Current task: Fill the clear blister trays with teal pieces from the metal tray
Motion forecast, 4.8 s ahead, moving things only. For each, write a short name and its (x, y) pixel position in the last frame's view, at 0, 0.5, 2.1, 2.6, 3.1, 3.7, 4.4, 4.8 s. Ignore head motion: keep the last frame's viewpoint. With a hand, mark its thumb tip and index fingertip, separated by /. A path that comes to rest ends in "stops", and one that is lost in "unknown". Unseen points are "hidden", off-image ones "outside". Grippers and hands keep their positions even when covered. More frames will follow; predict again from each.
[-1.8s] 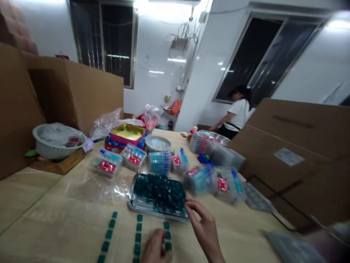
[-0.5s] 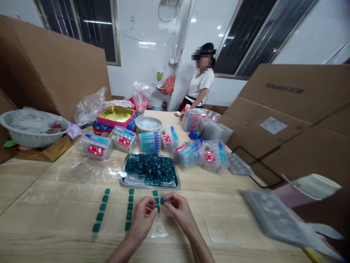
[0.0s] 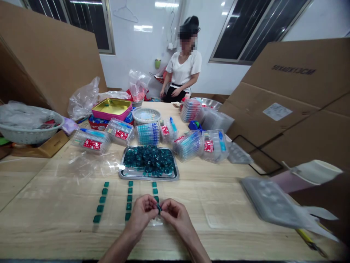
teal square piece: (159, 208) (158, 208) hidden hidden (129, 208) (159, 212) (158, 207) (157, 208)
right hand: (160, 213)/(163, 211) (158, 208)/(160, 210) (119, 94)/(123, 98) (102, 119)/(107, 122) (127, 216)/(127, 211) (161, 214)/(161, 211) (164, 202)/(159, 204) (173, 172)/(170, 171)

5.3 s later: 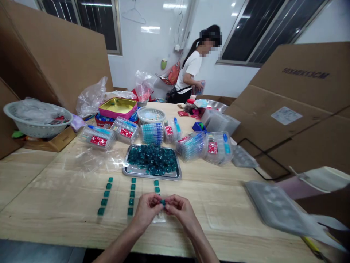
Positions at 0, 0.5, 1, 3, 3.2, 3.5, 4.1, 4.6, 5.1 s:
teal square piece: (163, 202) (162, 212) hidden (153, 219) stops
teal square piece: hidden hidden hidden hidden hidden hidden (174, 178) (180, 190) (179, 195)
clear blister tray: (220, 206) (220, 206) (221, 218) (182, 216) stops
left hand: (162, 206)/(163, 202) (157, 213)/(162, 216) (167, 215)/(172, 200) (180, 186)/(178, 186) (175, 190)/(176, 190) (174, 189)/(177, 192) (174, 177)/(171, 178) (182, 191)/(177, 185) (177, 198)/(179, 198)
right hand: (164, 206)/(165, 204) (165, 213)/(161, 217) (218, 201)/(215, 195) (181, 187)/(180, 184) (181, 191)/(179, 190) (179, 181)/(175, 181) (175, 180)/(176, 178) (181, 191)/(182, 188) (182, 198)/(182, 198)

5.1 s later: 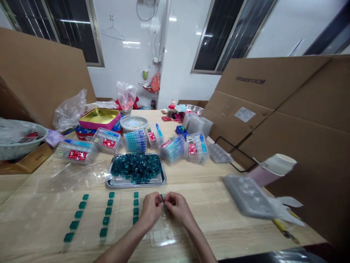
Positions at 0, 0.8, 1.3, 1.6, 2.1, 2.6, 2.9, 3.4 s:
teal square piece: hidden hidden (162, 197) (166, 209) (164, 210) stops
teal square piece: hidden hidden hidden hidden hidden hidden (157, 176) (167, 207)
left hand: (161, 205)/(163, 205) (158, 200)/(161, 201) (164, 200)/(164, 197) (166, 207)/(161, 208) (161, 212)/(163, 212) (162, 214)/(166, 216) (159, 202)/(161, 207) (169, 206)/(166, 209)
right hand: (166, 204)/(165, 204) (161, 175)/(159, 175) (163, 198)/(166, 198) (165, 206)/(169, 208) (170, 210)/(166, 210) (160, 176)/(158, 175) (160, 179)/(158, 178) (168, 206)/(166, 205)

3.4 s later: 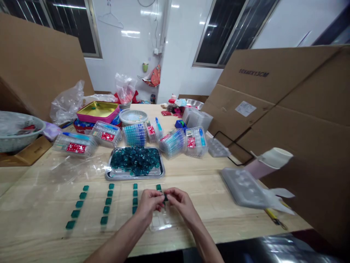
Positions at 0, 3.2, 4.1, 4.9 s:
teal square piece: (165, 197) (164, 210) stops
teal square piece: hidden hidden (156, 158) (181, 178)
clear blister tray: hidden (221, 207) hidden (181, 198)
left hand: (167, 196)/(165, 199) (141, 208)/(141, 199) (162, 202)/(165, 194) (183, 181)/(181, 179)
right hand: (166, 196)/(164, 195) (221, 195)/(218, 189) (156, 160)/(155, 158) (182, 181)/(184, 180)

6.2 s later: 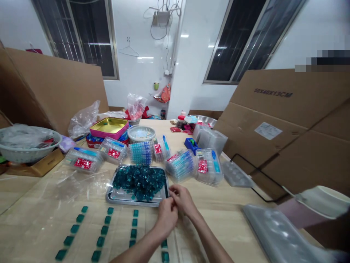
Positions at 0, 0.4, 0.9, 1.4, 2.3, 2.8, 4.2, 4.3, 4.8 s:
teal square piece: hidden (162, 187) (186, 215) (190, 221) hidden hidden hidden hidden hidden
teal square piece: hidden hidden hidden hidden hidden (163, 194) (194, 223) (193, 227) (194, 232)
left hand: (178, 206)/(180, 209) (162, 198)/(159, 201) unknown
right hand: (171, 192)/(168, 192) (163, 191)/(160, 187) (187, 217)/(186, 208) (193, 222)/(195, 220) (163, 192)/(160, 191) (166, 197)/(163, 194) (195, 226)/(198, 224) (195, 226)/(197, 227) (199, 231)/(197, 233)

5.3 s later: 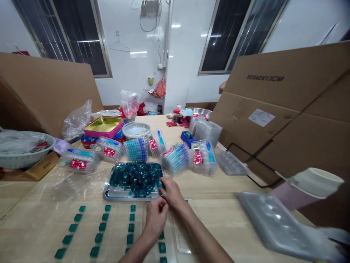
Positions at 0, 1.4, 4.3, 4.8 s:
left hand: (166, 205)/(169, 209) (171, 212)/(176, 218) (103, 212)/(105, 200) (57, 241)/(73, 238)

